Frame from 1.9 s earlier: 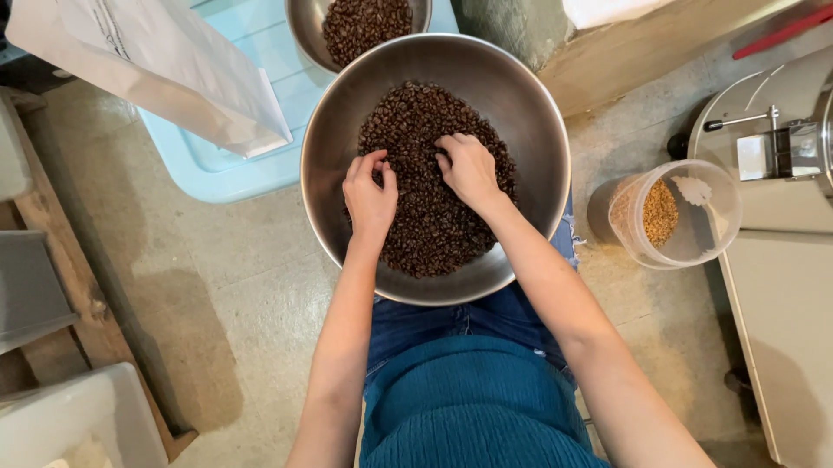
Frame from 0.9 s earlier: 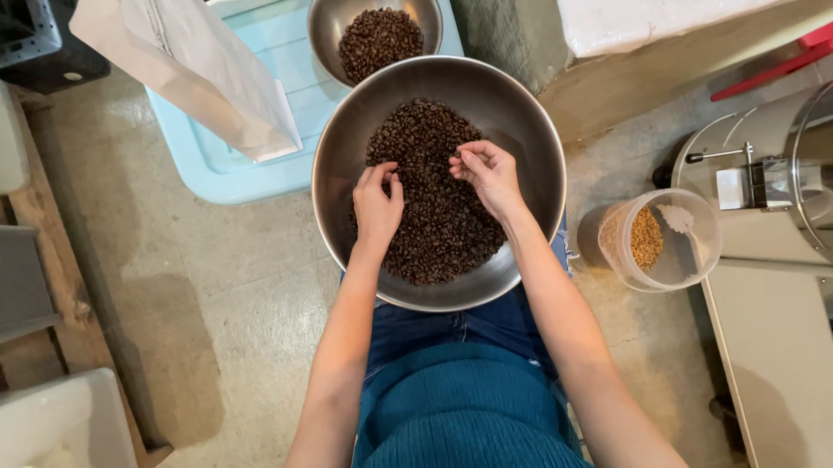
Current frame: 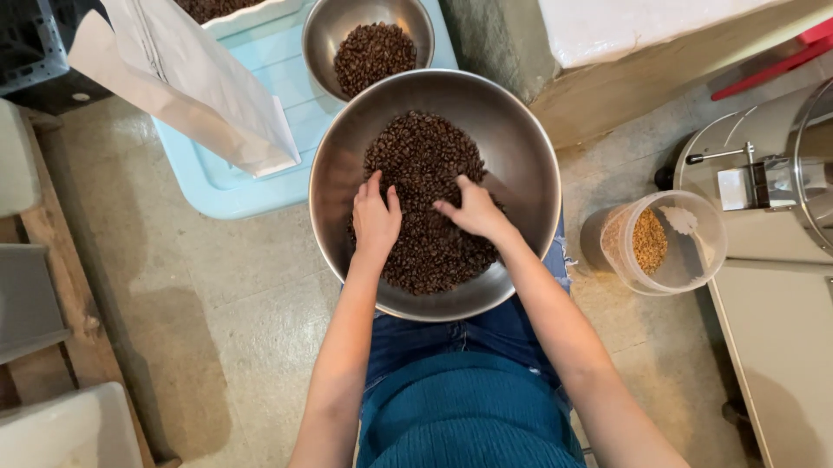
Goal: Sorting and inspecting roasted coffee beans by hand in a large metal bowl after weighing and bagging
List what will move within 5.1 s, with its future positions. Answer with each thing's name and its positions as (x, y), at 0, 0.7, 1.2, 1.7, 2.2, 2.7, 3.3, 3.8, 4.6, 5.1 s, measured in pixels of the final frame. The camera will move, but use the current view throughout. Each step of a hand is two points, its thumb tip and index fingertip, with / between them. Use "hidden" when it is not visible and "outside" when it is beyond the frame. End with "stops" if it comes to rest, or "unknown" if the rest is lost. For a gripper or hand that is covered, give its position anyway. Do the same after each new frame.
left hand: (391, 190)/(380, 175) (394, 186)/(398, 174) (388, 170)/(386, 160) (442, 180)/(422, 176) (390, 159)/(380, 160) (389, 163)/(387, 163) (385, 164)/(386, 163) (373, 174)/(379, 168) (372, 225)/(356, 232) (398, 165)/(399, 169)
right hand: (438, 206)/(455, 184) (430, 195)/(423, 184) (487, 194)/(494, 186) (450, 185)/(447, 194) (507, 157)/(497, 156) (466, 174)/(474, 156) (426, 166)/(427, 165) unknown

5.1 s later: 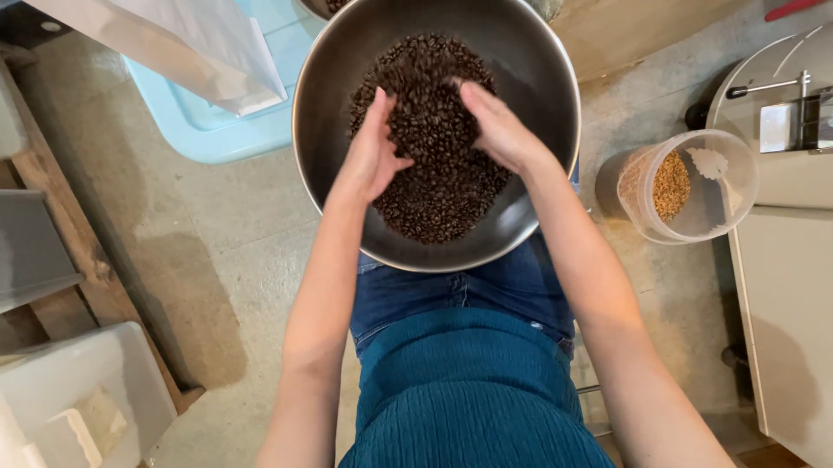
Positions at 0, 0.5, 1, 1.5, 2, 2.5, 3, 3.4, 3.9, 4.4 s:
left hand: (383, 81)/(390, 91) (392, 143)/(381, 152) (380, 108)/(363, 108) (394, 77)/(389, 95) (382, 70)/(387, 93) (376, 77)/(390, 97) (378, 75)/(396, 91) (373, 82)/(399, 92) (379, 81)/(401, 91) (382, 75)/(392, 96)
right hand: (456, 77)/(453, 78) (483, 154)/(484, 160) (449, 103)/(451, 93) (438, 77)/(446, 96) (442, 93)/(452, 96) (447, 100)/(445, 77) (442, 115)/(431, 100) (409, 148)/(412, 138) (410, 136)/(412, 136) (439, 105)/(434, 103)

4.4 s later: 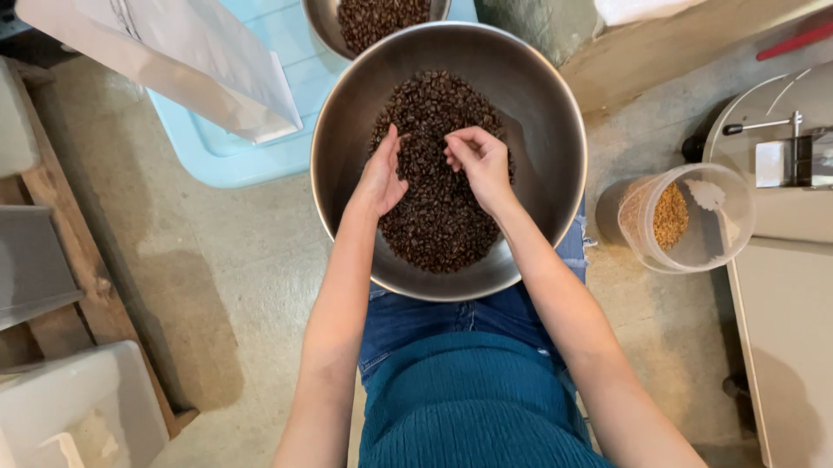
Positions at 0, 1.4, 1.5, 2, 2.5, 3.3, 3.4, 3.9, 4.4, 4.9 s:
left hand: (401, 109)/(406, 127) (391, 148)/(381, 141) (386, 154)/(380, 141) (385, 163)/(384, 149) (377, 162)/(381, 148) (387, 166)/(390, 153) (387, 166)/(390, 153) (387, 167)/(392, 155) (386, 166)/(390, 154) (382, 164)/(386, 150)
right hand: (452, 136)/(447, 135) (466, 126)/(460, 116) (477, 104)/(467, 93) (452, 102)/(447, 88) (425, 70)/(422, 64) (452, 155)/(451, 143) (452, 152)/(450, 144) (436, 157)/(428, 151) (426, 155)/(423, 154) (416, 28)/(415, 32)

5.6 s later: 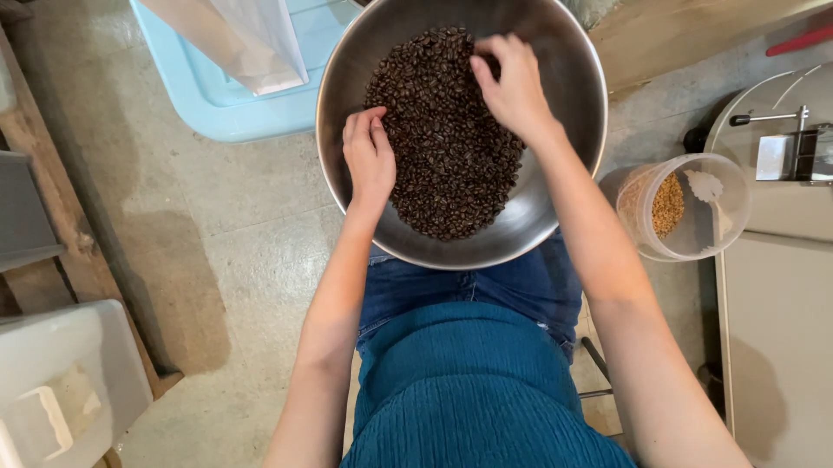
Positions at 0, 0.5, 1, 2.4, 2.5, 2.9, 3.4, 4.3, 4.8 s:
left hand: (375, 120)/(386, 112) (371, 115)/(381, 105) (373, 116)/(380, 105) (377, 120)/(382, 106) (374, 118)/(380, 104) (376, 116)/(367, 97) (379, 117)/(375, 104) (396, 122)/(383, 118) (432, 90)/(410, 100)
right hand: (471, 61)/(475, 49) (421, 201)/(413, 170) (495, 150)/(481, 139) unknown

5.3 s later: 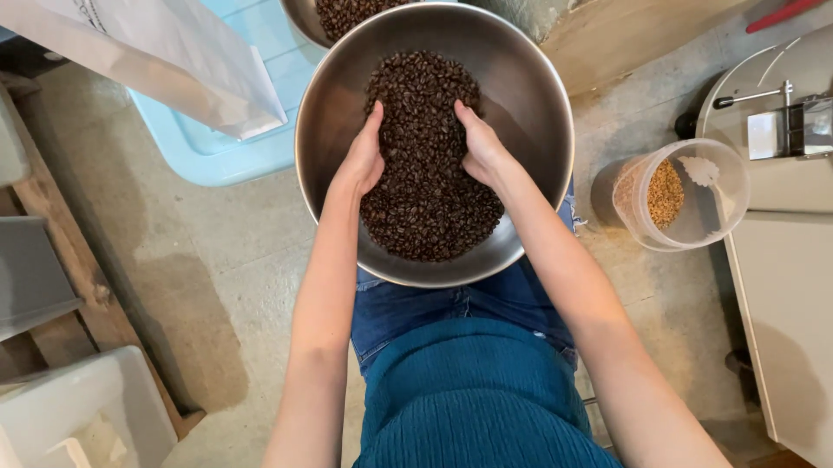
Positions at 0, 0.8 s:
right hand: (451, 95)/(460, 103) (453, 135)/(453, 115)

